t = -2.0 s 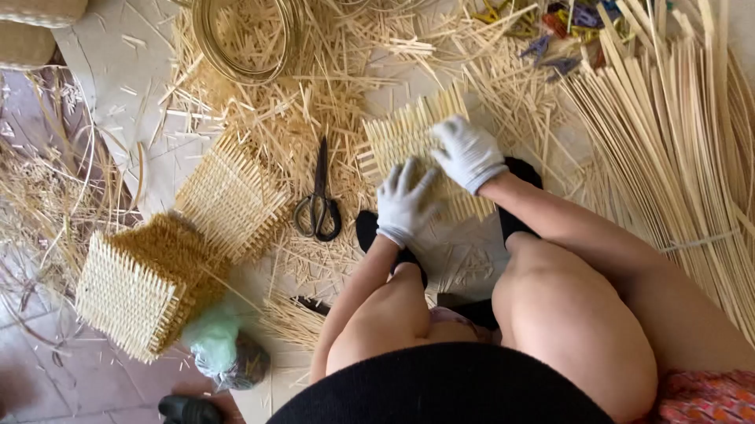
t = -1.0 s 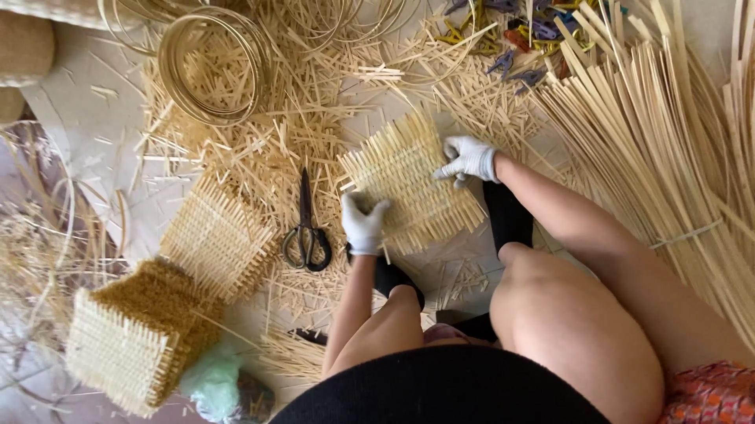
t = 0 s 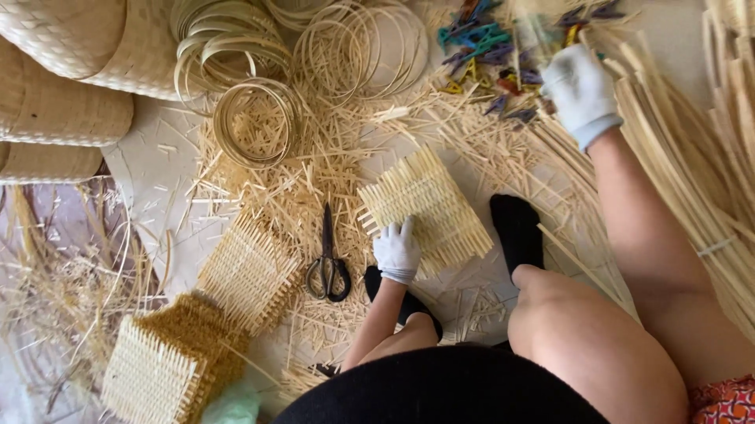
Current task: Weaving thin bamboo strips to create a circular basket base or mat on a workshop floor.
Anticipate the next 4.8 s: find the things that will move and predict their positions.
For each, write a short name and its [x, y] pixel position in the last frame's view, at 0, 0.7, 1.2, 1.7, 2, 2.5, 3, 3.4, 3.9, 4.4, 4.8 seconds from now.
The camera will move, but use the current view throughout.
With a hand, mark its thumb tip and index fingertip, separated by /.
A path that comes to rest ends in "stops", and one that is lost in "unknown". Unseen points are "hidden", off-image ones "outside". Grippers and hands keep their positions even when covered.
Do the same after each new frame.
woven bamboo mat: [425, 212] [419, 208] [419, 208] [419, 208] [419, 208] [417, 208] [420, 211] [422, 212] [425, 220] [426, 233] [429, 236]
thin bamboo hoop: [537, 53] [425, 206] [410, 214] [413, 215] [416, 214] [418, 213] [420, 215] [424, 216] [426, 224] [429, 236] [430, 234]
left hand: [409, 234]/[410, 216] [369, 216]/[364, 197] [367, 228]/[347, 210] [377, 233]/[366, 217] [379, 228]/[370, 214] [381, 228]/[371, 213] [386, 230]/[371, 213] [387, 228]/[378, 213] [394, 242]/[383, 225] [397, 213]/[394, 203] [396, 212]/[396, 201]
right hand: [546, 64]/[549, 72] [460, 167]/[463, 191] [448, 197]/[436, 188] [438, 186]/[444, 181] [444, 188]/[440, 175] [444, 189]/[438, 177] [446, 191]/[443, 177] [449, 190]/[447, 178] [455, 199]/[450, 185] [424, 200]/[416, 196] [411, 198]/[415, 183]

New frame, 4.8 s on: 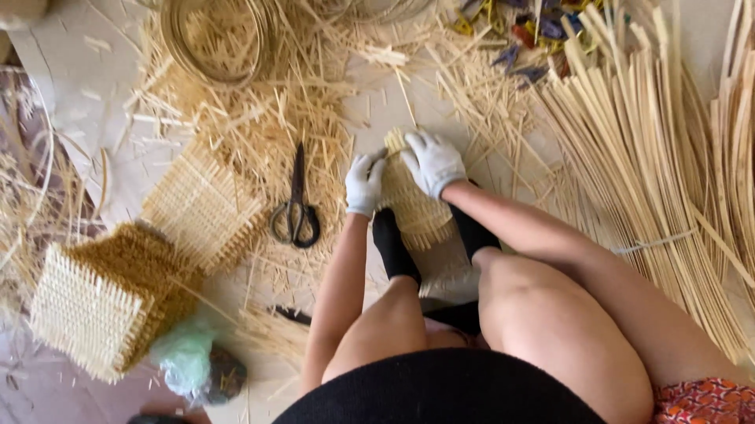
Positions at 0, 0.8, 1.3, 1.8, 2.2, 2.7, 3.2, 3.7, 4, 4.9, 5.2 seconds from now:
woven bamboo mat: [416, 194] [415, 196] [410, 190] [422, 189] [423, 180] [436, 198] [427, 196] [429, 200] stops
thin bamboo hoop: [418, 192] [416, 187] [415, 188] [421, 192] [428, 178] [436, 205] [428, 196] stops
left hand: [382, 163]/[383, 150] [381, 154]/[385, 148] [424, 223]/[424, 214] [434, 226]/[443, 232] [399, 200]/[402, 220] [400, 175]/[400, 174] [396, 169]/[403, 150] [401, 163]/[405, 156] [401, 162]/[404, 157] [391, 192]/[391, 188] [391, 191]/[387, 186]
right hand: [403, 149]/[408, 132] [399, 134]/[408, 139] [398, 138]/[412, 135] [359, 194]/[382, 190] [397, 125]/[419, 147] [455, 167]/[461, 161] [431, 151]/[416, 145] [408, 151]/[422, 150] [410, 150]/[422, 152] [385, 179]/[396, 176] [385, 169]/[388, 161]

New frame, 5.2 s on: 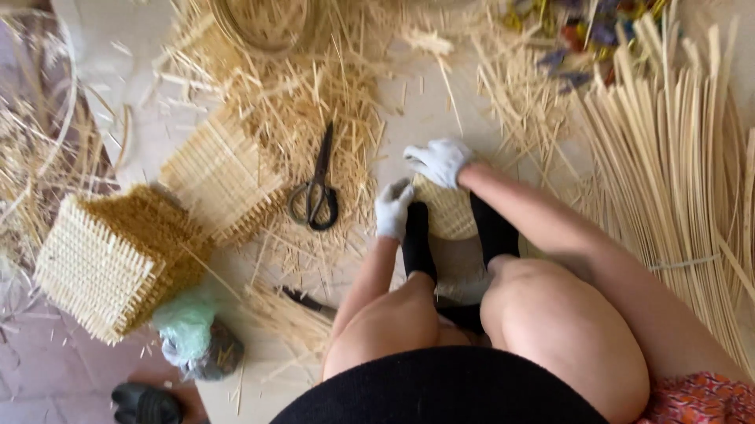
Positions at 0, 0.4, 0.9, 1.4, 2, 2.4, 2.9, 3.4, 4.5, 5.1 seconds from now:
woven bamboo mat: [447, 204] [448, 197] [434, 160] [423, 177] [423, 175] [443, 189] [454, 157] [429, 84] [431, 159] [417, 181]
thin bamboo hoop: [447, 198] [448, 197] [434, 160] hidden hidden hidden hidden hidden hidden hidden
round wooden mold with block handle: hidden hidden hidden [426, 157] [424, 155] [444, 178] [450, 156] [438, 87] [429, 158] [413, 169]
black scissors: [319, 184] [319, 184] [319, 184] [319, 184] [319, 184] [319, 184] [319, 184] [319, 184] [320, 187] [346, 235]
left hand: [411, 189]/[407, 184] [417, 187]/[411, 171] [398, 193]/[390, 176] [414, 194]/[404, 163] [406, 183]/[403, 173] [438, 221]/[435, 215] [440, 234]/[438, 226] [391, 257]/[388, 249] [323, 232]/[304, 217] [370, 267]/[351, 260]
right hand: [410, 165]/[413, 158] [452, 145]/[458, 155] [467, 112]/[467, 122] [429, 178]/[427, 159] [433, 176]/[428, 163] [460, 208]/[455, 200] [439, 182]/[451, 133] [406, 115]/[450, 53] [476, 181]/[462, 168] [436, 178]/[420, 158]

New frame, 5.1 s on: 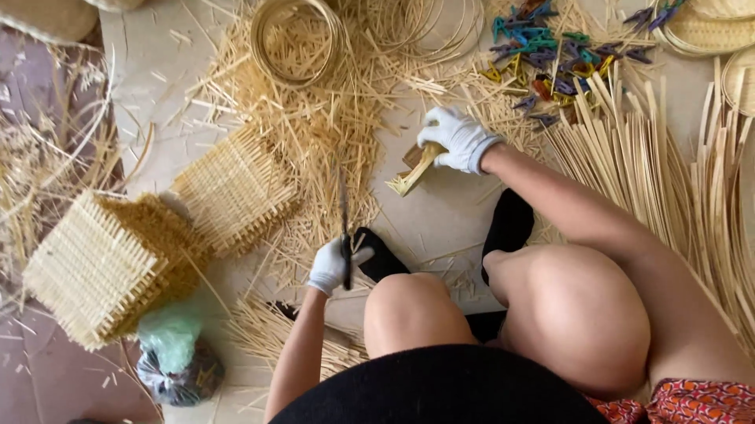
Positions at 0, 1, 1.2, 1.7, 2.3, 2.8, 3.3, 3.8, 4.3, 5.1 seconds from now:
woven bamboo mat: [419, 168] [424, 167] [420, 177] [437, 164] [437, 160] [439, 162] [439, 165] [447, 152] [436, 162] [441, 152]
round wooden mold with block handle: [416, 158] [413, 173] [410, 174] [428, 153] [426, 160] [428, 157] [428, 159] [434, 150] [424, 159] [433, 144]
black scissors: [346, 230] [394, 228] [395, 228] [396, 217] [403, 226] [410, 218] [410, 215] [413, 207] [415, 215] [407, 213]
left hand: [368, 253]/[349, 249] [386, 251]/[380, 245] [393, 244]/[389, 232] [393, 231]/[390, 227] [396, 244]/[391, 242] [409, 233]/[400, 231] [407, 234]/[399, 228] [408, 223]/[401, 217] [416, 236]/[410, 224] [410, 240]/[401, 229]
right hand: [435, 167]/[423, 148] [437, 180]/[424, 139] [435, 186]/[419, 152] [446, 170]/[430, 142] [443, 180]/[434, 127] [447, 179]/[433, 138] [449, 178]/[439, 147] [444, 175]/[436, 118] [442, 177]/[433, 134] [446, 167]/[437, 117]

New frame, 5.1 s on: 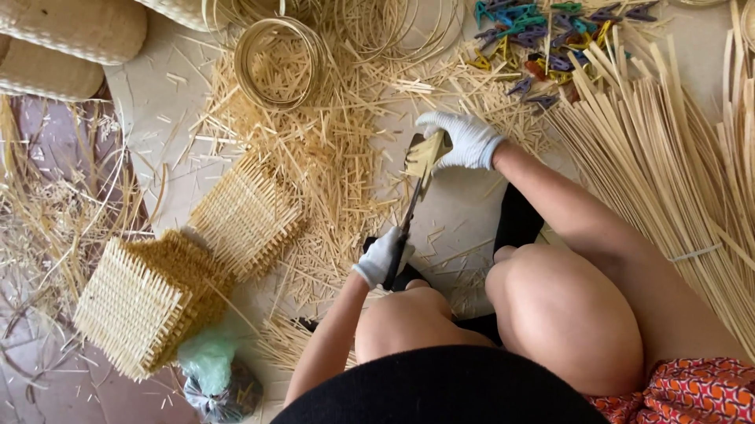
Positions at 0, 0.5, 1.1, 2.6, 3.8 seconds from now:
woven bamboo mat: [427, 158] [423, 168] [424, 173] [441, 172] [430, 192]
round wooden mold with block handle: [418, 151] [413, 164] [415, 164] [432, 167] [429, 191]
black scissors: [407, 220] [407, 226] [410, 225] [350, 222] [322, 208]
left hand: [412, 249]/[401, 238] [411, 248]/[403, 241] [417, 243]/[410, 230] [363, 232]/[354, 240] [400, 166]/[403, 173]
right hand: [435, 172]/[417, 124] [435, 180]/[424, 140] [431, 182]/[427, 147] [447, 157]/[446, 134] [434, 153]/[434, 153]

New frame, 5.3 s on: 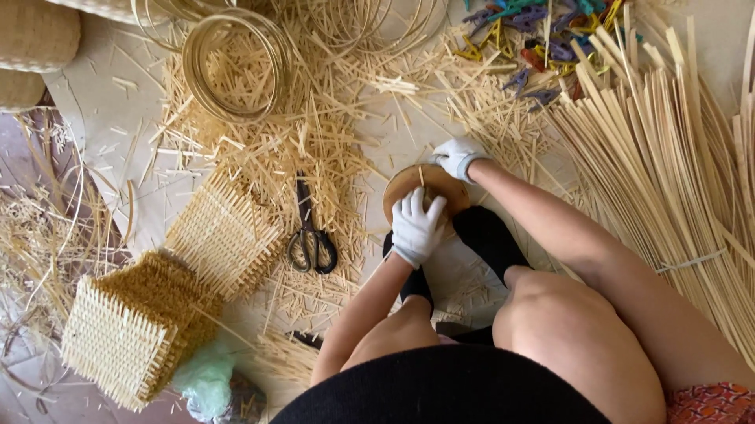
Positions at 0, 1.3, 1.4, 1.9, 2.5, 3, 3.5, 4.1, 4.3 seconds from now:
woven bamboo mat: [425, 203] [427, 203] [427, 202] [405, 167] [415, 171] [415, 171] [416, 169] [429, 202] [430, 206]
thin bamboo hoop: hidden [427, 203] [427, 202] [405, 167] [415, 171] [415, 171] [416, 169] [429, 202] [430, 206]
round wooden mold with block handle: [425, 196] [298, 175] stops
long thin bamboo strip: hidden hidden hidden hidden hidden hidden [668, 157] [481, 100] [499, 106]
left hand: [443, 217]/[443, 196] [386, 207]/[386, 200] [386, 208]/[382, 203] [395, 203]/[365, 186] [387, 207]/[371, 196] [370, 205]/[367, 197] [374, 166]/[372, 156] [389, 204]/[385, 193] [389, 206]/[386, 188]
right hand: [430, 162]/[434, 157] [448, 174]/[450, 167] [449, 171]/[450, 166] [442, 178]/[452, 152] [490, 161]/[501, 157] [638, 168]/[652, 162] [651, 163]/[661, 152] [422, 154]/[426, 148] [424, 167]/[427, 164]

